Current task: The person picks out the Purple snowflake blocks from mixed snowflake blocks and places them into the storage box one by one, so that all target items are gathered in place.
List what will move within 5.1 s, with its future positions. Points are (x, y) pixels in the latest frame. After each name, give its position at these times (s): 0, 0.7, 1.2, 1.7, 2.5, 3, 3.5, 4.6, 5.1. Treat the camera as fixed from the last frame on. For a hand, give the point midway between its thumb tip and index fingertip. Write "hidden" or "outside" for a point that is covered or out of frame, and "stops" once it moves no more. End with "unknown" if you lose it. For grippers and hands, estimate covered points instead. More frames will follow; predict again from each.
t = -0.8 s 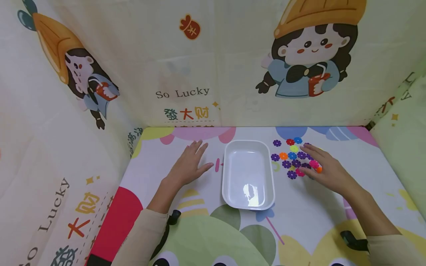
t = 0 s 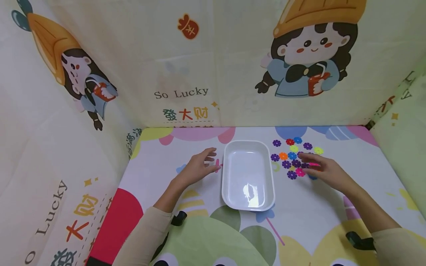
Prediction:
purple snowflake block: (292, 175) (292, 175) (292, 175) (291, 174) (292, 174) (292, 175) (290, 168) (252, 178) (242, 182)
left hand: (218, 159) (222, 164) (224, 167) stops
right hand: (303, 164) (296, 171) (293, 172) (291, 175) (292, 176) (293, 175) (292, 170) (252, 178) (241, 184)

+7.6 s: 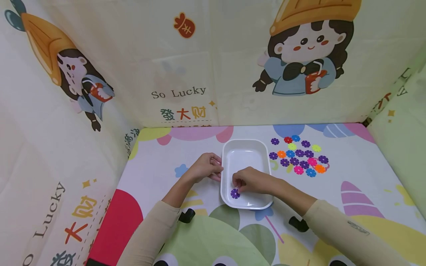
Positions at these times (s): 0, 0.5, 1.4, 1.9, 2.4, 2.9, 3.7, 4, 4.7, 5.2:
purple snowflake block: (273, 156) (273, 156) (273, 156) (273, 155) (272, 155) (273, 155) (275, 156) (277, 154) (269, 154) (252, 164)
right hand: (236, 193) (248, 180) (275, 158) (273, 155) (272, 156) (272, 156) (276, 155) (279, 153) (270, 154) (252, 164)

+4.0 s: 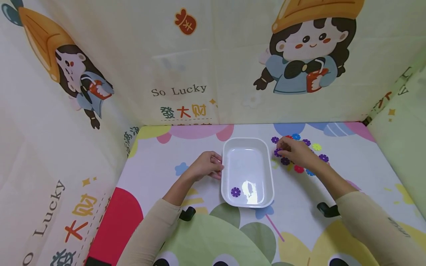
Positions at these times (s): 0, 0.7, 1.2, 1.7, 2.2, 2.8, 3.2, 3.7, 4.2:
purple snowflake block: (278, 153) (270, 153) (253, 163) (243, 171) (237, 175) (235, 179) stops
right hand: (279, 152) (271, 153) (253, 163) (242, 171) (236, 176) (234, 179) stops

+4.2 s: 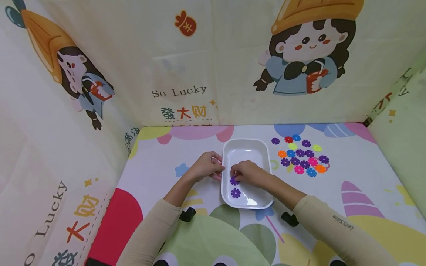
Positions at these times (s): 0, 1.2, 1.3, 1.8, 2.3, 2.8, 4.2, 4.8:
right hand: (233, 181) (237, 176) (240, 173) (266, 158) (284, 159) (285, 163) (285, 163) (285, 158)

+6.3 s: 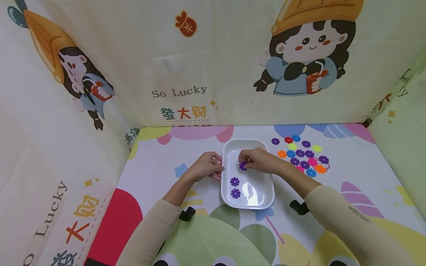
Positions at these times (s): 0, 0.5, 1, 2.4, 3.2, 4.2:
purple snowflake block: (243, 166) (237, 169) (236, 171) stops
right hand: (242, 168) (236, 170) (234, 171) (233, 172) (235, 170) (264, 145)

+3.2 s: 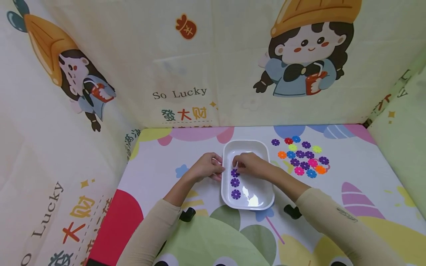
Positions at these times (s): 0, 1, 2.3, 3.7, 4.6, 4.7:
right hand: (235, 171) (264, 146) (276, 142) (277, 141) (273, 140) (271, 140)

